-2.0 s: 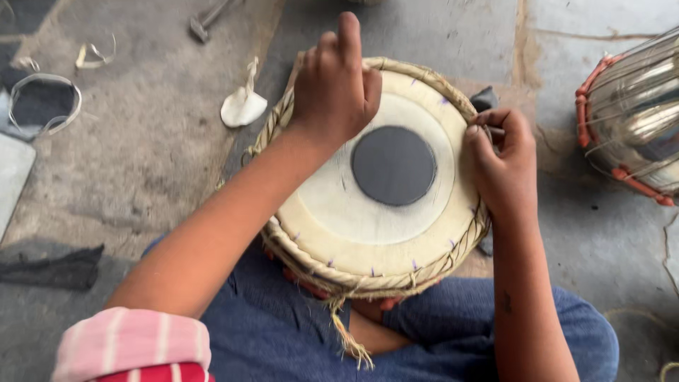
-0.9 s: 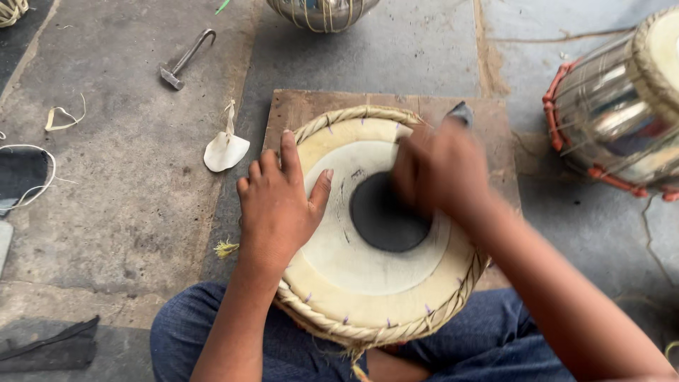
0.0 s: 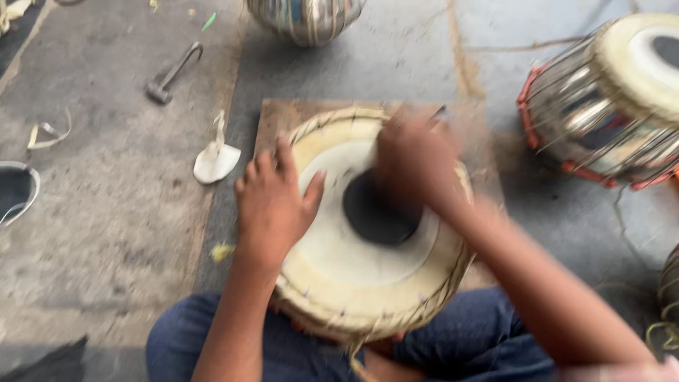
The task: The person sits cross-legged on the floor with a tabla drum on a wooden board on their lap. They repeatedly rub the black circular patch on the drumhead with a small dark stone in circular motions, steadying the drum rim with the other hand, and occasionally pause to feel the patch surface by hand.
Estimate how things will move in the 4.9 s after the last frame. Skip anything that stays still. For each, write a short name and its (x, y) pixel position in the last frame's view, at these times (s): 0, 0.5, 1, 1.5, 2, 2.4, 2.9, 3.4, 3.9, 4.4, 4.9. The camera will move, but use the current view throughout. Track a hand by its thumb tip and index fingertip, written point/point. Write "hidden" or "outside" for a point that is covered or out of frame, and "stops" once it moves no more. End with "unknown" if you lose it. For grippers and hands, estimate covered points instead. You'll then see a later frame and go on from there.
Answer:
small dark polishing stone: hidden hidden hidden (422, 161) (391, 238) (374, 172) hidden hidden hidden hidden hidden
left hand: (320, 174)/(278, 134) (318, 180)/(277, 139) (315, 177)/(279, 137) (310, 174)/(282, 133) (392, 236)/(377, 211) (395, 183)/(377, 169) (359, 180)/(351, 185) (392, 195)/(377, 193) (377, 150)/(359, 138) (422, 205)/(404, 195) (415, 213)/(403, 208)
right hand: (373, 168)/(381, 161) (347, 246)/(349, 225) (349, 197)/(369, 187) (378, 171)/(413, 170) (437, 189)/(416, 190) (466, 140)/(450, 147) (415, 150)/(417, 124) (403, 164)/(403, 139) (431, 147)/(423, 142) (435, 149)/(422, 150) (423, 144)/(423, 145)

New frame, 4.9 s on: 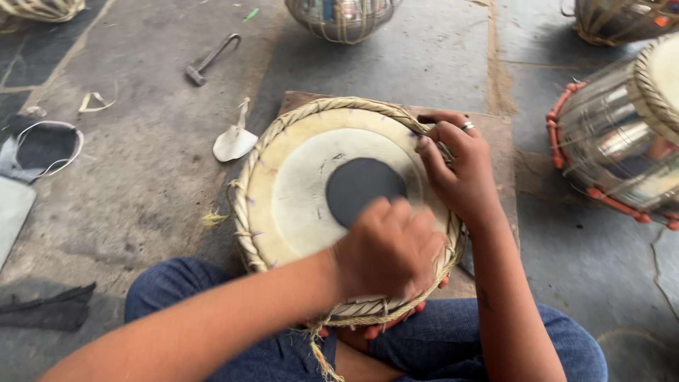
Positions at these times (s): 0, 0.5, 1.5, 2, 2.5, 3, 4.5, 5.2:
left hand: (411, 218)/(399, 211) (383, 151)/(372, 143) (409, 206)/(403, 192) (401, 203)/(382, 190) (372, 151)/(348, 130) (395, 201)/(378, 162) (382, 145)/(340, 60) (385, 177)/(383, 123)
right hand: (428, 147)/(428, 148) (443, 152)/(437, 152) (421, 147)/(434, 129) (421, 146)/(430, 129) (419, 143)/(430, 124) (422, 145)/(432, 123) (418, 144)/(428, 119) (416, 145)/(427, 122)

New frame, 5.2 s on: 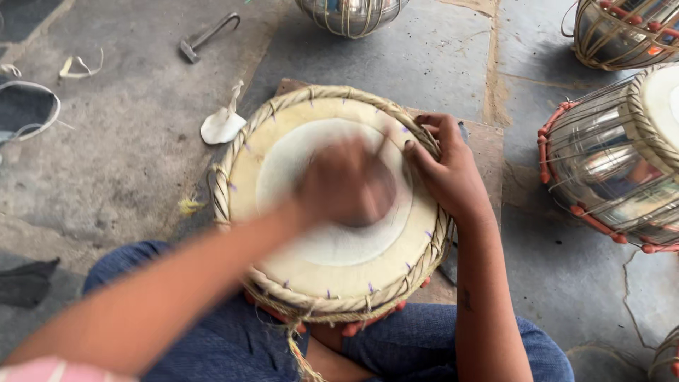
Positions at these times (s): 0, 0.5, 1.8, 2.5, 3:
left hand: (376, 176)/(380, 121) (370, 145)/(348, 79) (375, 182)/(364, 144) (365, 142)/(351, 105) (368, 143)/(358, 132)

